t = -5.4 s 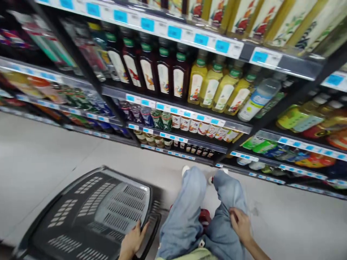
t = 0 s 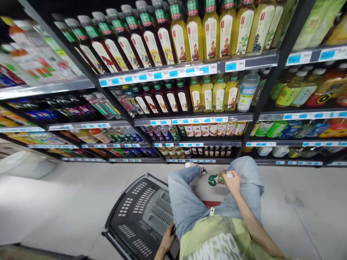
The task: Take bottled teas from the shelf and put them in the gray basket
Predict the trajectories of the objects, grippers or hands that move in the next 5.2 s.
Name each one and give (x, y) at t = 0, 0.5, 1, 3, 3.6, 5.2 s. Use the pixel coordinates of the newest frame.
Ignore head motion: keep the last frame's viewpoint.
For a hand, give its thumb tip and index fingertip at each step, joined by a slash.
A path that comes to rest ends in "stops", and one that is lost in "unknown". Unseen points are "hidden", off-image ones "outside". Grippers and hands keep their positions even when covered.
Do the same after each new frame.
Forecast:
green bottle with white cap: (219, 178) (217, 181) (217, 181) (150, 198) (146, 193) hidden
right hand: (224, 172)/(226, 174) (220, 175)/(222, 176) (218, 176)/(220, 177) (180, 209)/(172, 212) (178, 207)/(173, 205) (203, 169)/(201, 169)

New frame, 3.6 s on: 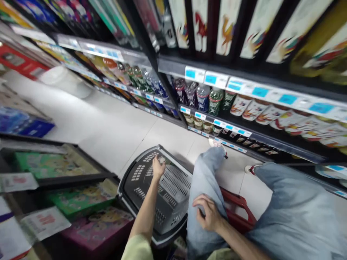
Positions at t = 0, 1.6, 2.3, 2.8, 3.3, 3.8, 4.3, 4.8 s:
amber tea bottle with white illustrated label: (240, 105) hidden (239, 126) (239, 169) (249, 166) (242, 161) (240, 160) (239, 160)
right hand: (198, 211)/(193, 210) (237, 166)/(233, 163) (241, 162)/(241, 150) (240, 185)/(243, 164) (272, 159)/(254, 158) (268, 149)/(249, 152) (266, 145)/(252, 148) (263, 144)/(250, 149)

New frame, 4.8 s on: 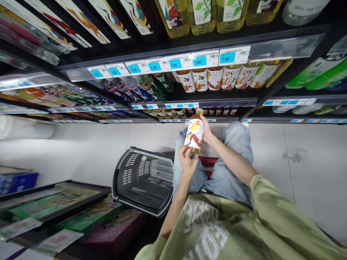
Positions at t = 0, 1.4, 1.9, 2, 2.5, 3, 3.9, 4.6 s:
amber tea bottle with white illustrated label: (195, 133) (195, 135) (186, 140) (185, 140) (191, 141) (192, 153) (177, 157) (143, 182)
left hand: (193, 152)/(192, 148) (200, 153)/(191, 140) (186, 152)/(179, 143) (185, 151)/(179, 144) (188, 158)/(186, 147) (180, 159)/(176, 151) (161, 160)/(163, 164) (133, 185)/(133, 186)
right hand: (200, 113)/(193, 122) (197, 114)/(190, 123) (194, 121)/(188, 126) (194, 121)/(188, 127) (194, 124)/(189, 130) (184, 153)/(180, 135) (185, 162)/(179, 144) (194, 153)/(191, 154)

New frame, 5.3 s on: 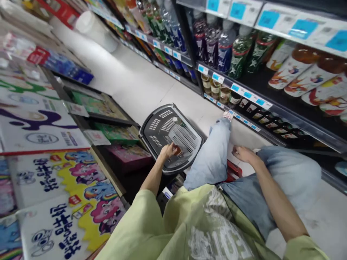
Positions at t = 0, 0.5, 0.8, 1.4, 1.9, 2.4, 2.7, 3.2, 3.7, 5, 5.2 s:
amber tea bottle with white illustrated label: (176, 151) (194, 145) (195, 144) (192, 140) stops
amber tea bottle with white illustrated label: (289, 69) (289, 69) (289, 69) (289, 69) (289, 69) (289, 69) (289, 69) (289, 69) (282, 74) (263, 113) (243, 131)
left hand: (177, 149)/(175, 147) (196, 143)/(194, 141) (197, 142)/(194, 139) (193, 152)/(195, 148) (194, 149)/(196, 146) (213, 137)/(207, 129) (222, 127)/(217, 119) (265, 76)/(266, 62) (290, 66)/(293, 58) (270, 121)/(264, 115) (259, 132)/(257, 128)
right hand: (233, 153)/(233, 153) (232, 154)/(228, 150) (232, 154)/(230, 151) (232, 147)/(227, 143) (235, 145)/(233, 140) (236, 141)/(234, 140) (237, 139)/(234, 141) (240, 143)/(237, 145) (241, 140)/(238, 140) (244, 123)/(267, 110) (232, 134)/(238, 121)

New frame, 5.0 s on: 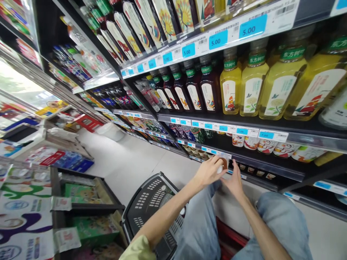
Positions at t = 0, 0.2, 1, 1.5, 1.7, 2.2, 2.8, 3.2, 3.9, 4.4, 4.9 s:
amber tea bottle with white illustrated label: (222, 165) (218, 185) (235, 181) (233, 178) (231, 179) (231, 183) (231, 183) (232, 181) (227, 186) (225, 184) (225, 184)
left hand: (226, 171)/(222, 167) (223, 183)/(220, 179) (207, 182)/(207, 181) (208, 179)/(208, 178) stops
right hand: (219, 176)/(232, 160) (212, 191)/(214, 175) (245, 175)/(228, 175) (242, 165)/(225, 171) (240, 165)/(222, 168) (239, 168)/(222, 171) (241, 167)/(224, 170) (242, 167)/(225, 168) (236, 167)/(220, 171) (232, 166)/(220, 174) (231, 166)/(223, 173)

